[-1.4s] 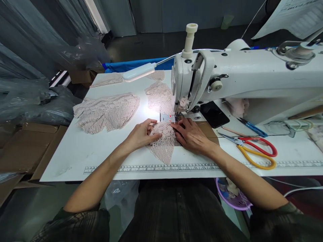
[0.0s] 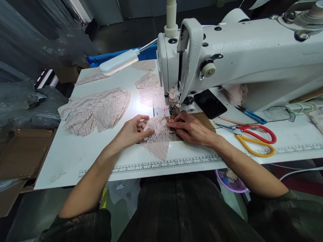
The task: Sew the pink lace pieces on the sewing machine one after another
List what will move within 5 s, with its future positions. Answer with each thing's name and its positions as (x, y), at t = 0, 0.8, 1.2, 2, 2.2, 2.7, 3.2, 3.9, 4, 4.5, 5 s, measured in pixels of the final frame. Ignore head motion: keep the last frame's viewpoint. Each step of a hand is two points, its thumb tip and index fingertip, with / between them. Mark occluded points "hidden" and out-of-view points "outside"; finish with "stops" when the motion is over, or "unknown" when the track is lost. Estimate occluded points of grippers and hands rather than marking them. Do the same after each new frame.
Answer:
pink lace piece: (158, 136) (157, 137) (159, 140) (162, 132) (163, 132) (162, 132) (163, 132) (164, 128) (164, 126) (164, 125) (160, 122)
left hand: (156, 132)/(151, 120) (154, 130)/(150, 119) (164, 130)/(166, 126) (168, 124)/(170, 118) (167, 123)/(170, 117) (168, 124)/(171, 117) (168, 124)/(170, 118) (168, 126)/(170, 118) (169, 124)/(171, 117) (169, 120)/(170, 113) (161, 108)/(162, 105)
right hand: (177, 129)/(166, 126) (176, 136)/(165, 136) (176, 135)/(165, 136) (177, 131)/(168, 129) (177, 131)/(168, 129) (177, 131)/(168, 129) (177, 131)/(169, 129) (177, 127)/(169, 124) (177, 126)/(168, 122) (177, 124)/(170, 118) (181, 121)/(174, 116)

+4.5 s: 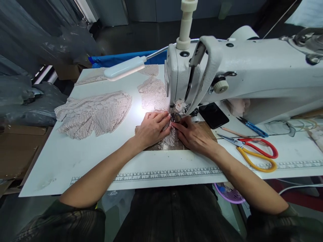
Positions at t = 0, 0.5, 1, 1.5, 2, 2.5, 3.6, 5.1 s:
pink lace piece: (166, 132) (162, 129) (160, 122) (160, 121) (161, 121) (161, 121) (160, 120) (156, 116)
left hand: (171, 128)/(172, 121) (163, 115)/(164, 112) (167, 139)/(164, 141) (168, 135)/(171, 134) (171, 137)/(173, 137) (170, 140)/(171, 140) (167, 147)/(169, 146) (171, 141)/(171, 130)
right hand: (178, 132)/(171, 126) (183, 129)/(176, 123) (184, 128)/(177, 124) (175, 135)/(172, 133) (176, 145)/(167, 142) (181, 135)/(172, 128) (181, 136)/(171, 133) (179, 135)/(171, 128)

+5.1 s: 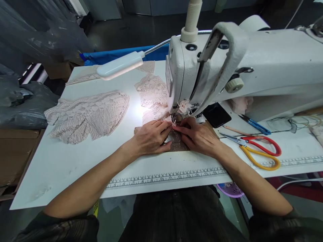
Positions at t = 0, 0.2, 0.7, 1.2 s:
pink lace piece: (156, 116) (156, 114) (156, 107) (155, 106)
left hand: (173, 142)/(173, 131) (172, 141)/(172, 127) (174, 139)/(170, 123) (174, 138)/(167, 123)
right hand: (181, 135)/(172, 129) (181, 133)/(172, 127) (184, 131)/(177, 127) (188, 116)/(187, 124)

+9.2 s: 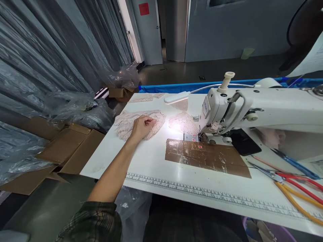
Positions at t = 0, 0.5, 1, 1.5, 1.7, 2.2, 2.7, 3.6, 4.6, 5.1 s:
pink lace piece: (150, 124) (150, 125) (161, 146) (187, 156) (191, 158) (211, 174) (205, 158) (188, 159) (185, 157) (185, 158)
left hand: (156, 121)/(153, 123) (152, 122)/(150, 126) (182, 146)/(180, 150) (173, 140)/(170, 141) (183, 148)/(180, 151) (195, 165)/(191, 162) (188, 146)/(191, 144) (188, 151)/(183, 139) (186, 151)/(181, 139) (184, 153)/(180, 137)

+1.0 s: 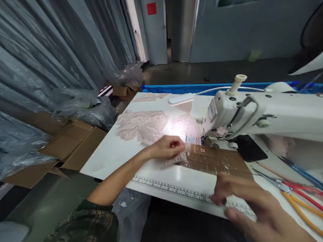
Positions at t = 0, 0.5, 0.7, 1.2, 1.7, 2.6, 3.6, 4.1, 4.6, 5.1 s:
pink lace piece: (163, 148) (189, 160) (193, 162) (214, 181) (207, 163) (189, 162) (186, 160) stops
left hand: (184, 149)/(182, 153) (174, 142)/(171, 143) (184, 151)/(182, 153) (198, 170)/(193, 166) (190, 149)/(193, 147) (190, 154)/(185, 141) (188, 154)/(183, 141) (186, 156)/(182, 140) (184, 153)/(182, 141) (183, 149)/(182, 141)
right hand: (223, 215)/(215, 207) (224, 177)/(219, 182) (210, 173)/(203, 156) (232, 177)/(227, 184) (223, 152)/(226, 159) (207, 157)/(199, 149) (204, 159)/(196, 151) (207, 166)/(196, 161) stops

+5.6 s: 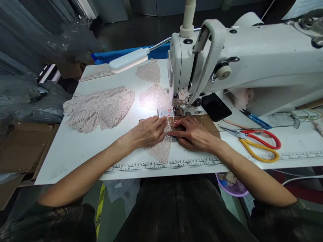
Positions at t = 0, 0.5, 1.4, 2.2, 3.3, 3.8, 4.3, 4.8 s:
pink lace piece: (160, 141) (166, 133) (166, 131) (167, 131) (167, 125) (163, 121) (165, 121) (162, 118)
left hand: (167, 134)/(169, 128) (173, 126)/(174, 118) (170, 125)/(174, 115) (172, 126)/(173, 115) (173, 123)/(175, 116) (170, 105)/(163, 96) (171, 138)/(169, 136) (174, 137)/(172, 129)
right hand: (177, 138)/(167, 135) (180, 132)/(173, 128) (180, 131)/(174, 126) (179, 132)/(173, 126) (179, 127)/(173, 120) (179, 128)/(174, 119) (187, 120)/(181, 116) (176, 131)/(176, 133)

